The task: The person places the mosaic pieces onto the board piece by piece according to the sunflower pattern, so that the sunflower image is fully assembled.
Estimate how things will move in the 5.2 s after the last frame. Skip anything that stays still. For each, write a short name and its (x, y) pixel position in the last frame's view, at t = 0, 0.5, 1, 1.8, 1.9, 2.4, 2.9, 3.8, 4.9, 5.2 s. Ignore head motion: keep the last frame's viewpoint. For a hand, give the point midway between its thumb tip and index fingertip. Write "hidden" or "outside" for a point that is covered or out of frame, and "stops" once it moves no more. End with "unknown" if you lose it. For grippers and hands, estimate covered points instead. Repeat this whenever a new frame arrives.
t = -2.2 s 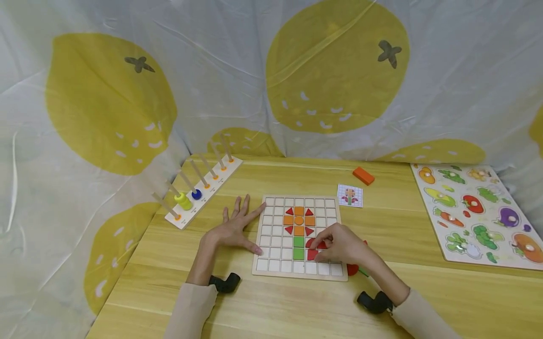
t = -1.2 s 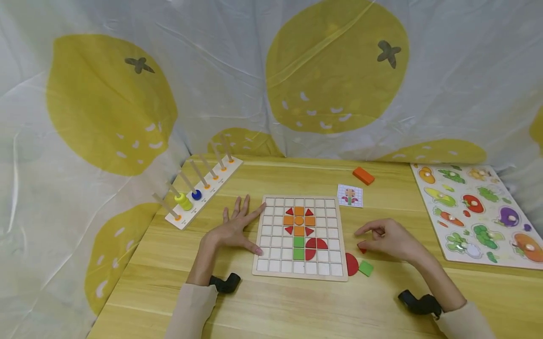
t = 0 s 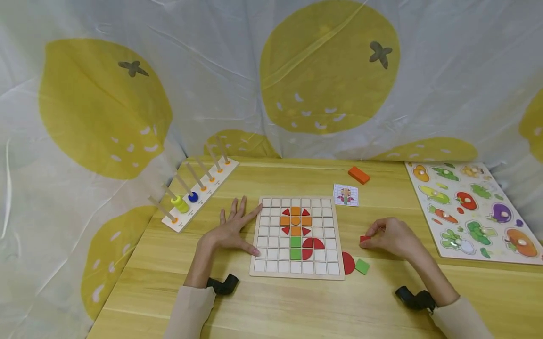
red square tile: (364, 239) (363, 239) (356, 238) (290, 239) (286, 239) stops
right hand: (359, 244) (362, 243) (350, 243) (285, 244) (282, 244) (279, 246) (279, 245) (348, 260) stops

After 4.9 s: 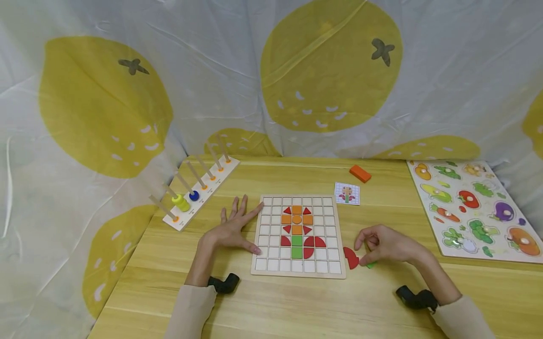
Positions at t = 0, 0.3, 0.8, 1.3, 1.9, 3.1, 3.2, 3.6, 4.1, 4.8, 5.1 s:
red quarter-circle tile: (349, 252) (349, 252) (347, 245) (347, 241) (346, 240) (278, 237) (276, 238) stops
red quarter-circle tile: (353, 263) (353, 262) (356, 255) (359, 244) hidden (361, 243) stops
right hand: (355, 258) (353, 258) (351, 253) (352, 249) (341, 244) (274, 241) (269, 243) (268, 243) (269, 243) (334, 230) (358, 245)

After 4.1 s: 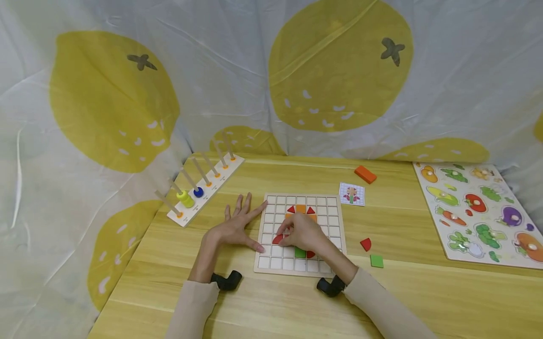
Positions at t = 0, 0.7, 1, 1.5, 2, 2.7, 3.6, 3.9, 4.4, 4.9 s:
red quarter-circle tile: (366, 244) (366, 244) (366, 245) (357, 246) (356, 248) (357, 244) (289, 252) stops
right hand: (272, 242) (339, 231) (362, 246) (353, 247) (351, 251) (353, 246) (284, 257) (284, 256) (284, 254) (302, 244)

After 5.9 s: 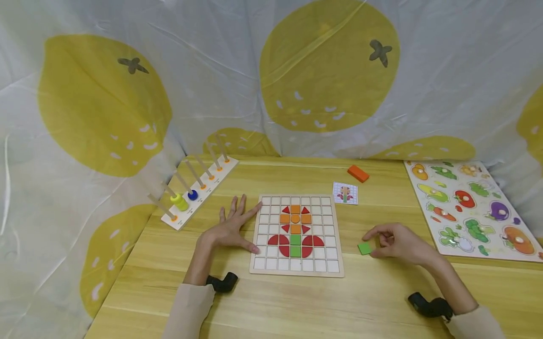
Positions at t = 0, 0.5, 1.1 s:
green square tile: (365, 248) (326, 246) (297, 265)
right hand: (362, 249) (325, 250) (294, 267)

